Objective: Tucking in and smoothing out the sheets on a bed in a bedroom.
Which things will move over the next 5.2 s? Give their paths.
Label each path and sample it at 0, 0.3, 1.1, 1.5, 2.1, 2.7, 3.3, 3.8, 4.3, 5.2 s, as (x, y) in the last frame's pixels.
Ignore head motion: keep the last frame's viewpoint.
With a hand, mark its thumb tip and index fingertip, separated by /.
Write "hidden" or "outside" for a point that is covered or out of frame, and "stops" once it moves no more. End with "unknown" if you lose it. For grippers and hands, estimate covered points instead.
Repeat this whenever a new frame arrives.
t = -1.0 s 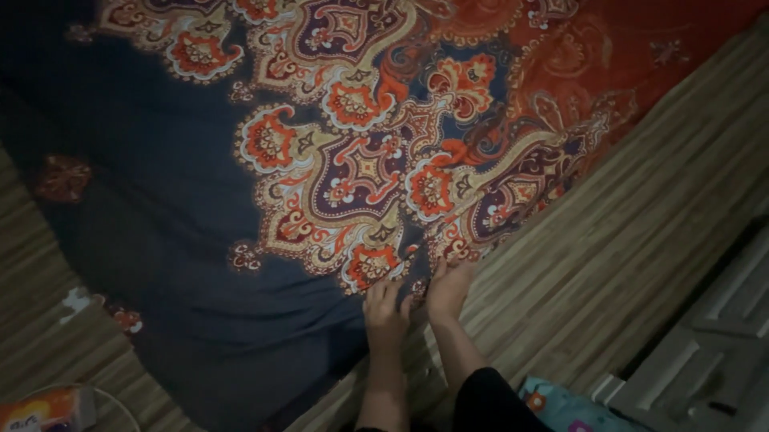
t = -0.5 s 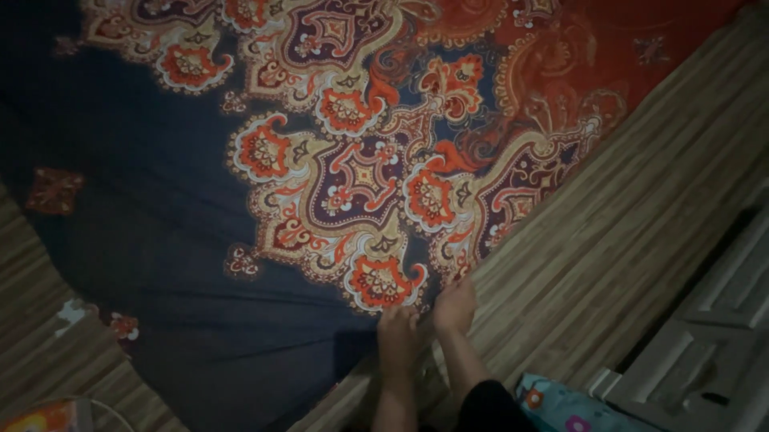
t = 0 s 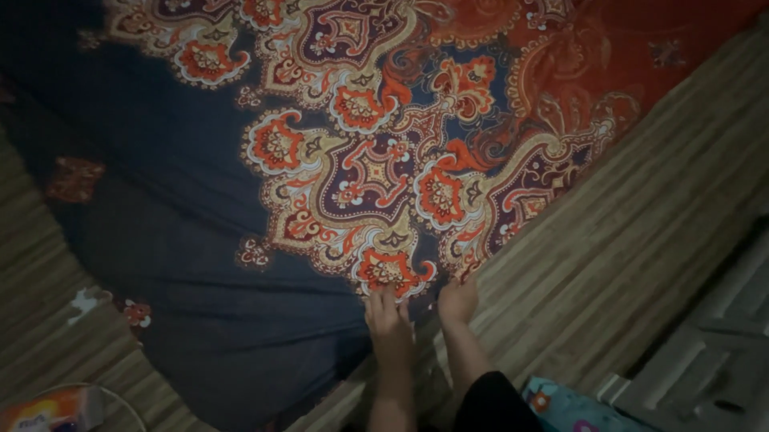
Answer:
red and navy patterned bed sheet: (351, 149) (356, 146) outside stops
left hand: (406, 299)/(394, 286) (403, 296)/(402, 295) (381, 266)/(381, 248) (385, 269)/(385, 238) unknown
right hand: (455, 277)/(463, 274) (459, 269)/(480, 264) (481, 245)/(497, 217) (559, 256)/(585, 192) unknown

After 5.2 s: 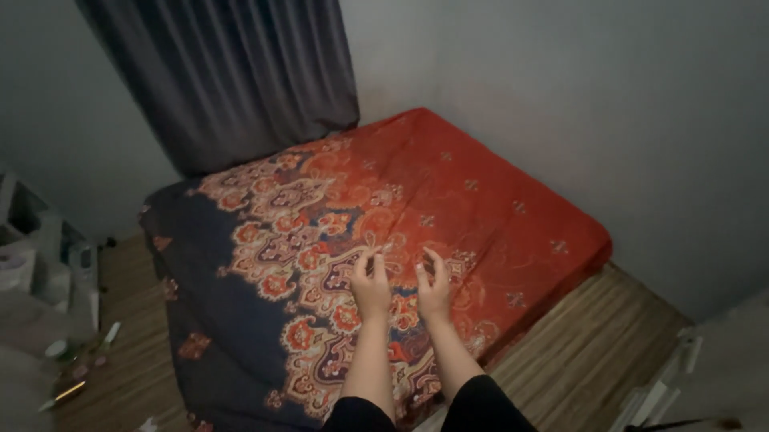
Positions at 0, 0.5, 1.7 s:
left hand: (376, 255)/(376, 250) (386, 241)/(386, 235) (404, 223)/(402, 220)
right hand: (419, 264)/(425, 249) (427, 245)/(431, 231) (442, 223)/(449, 206)

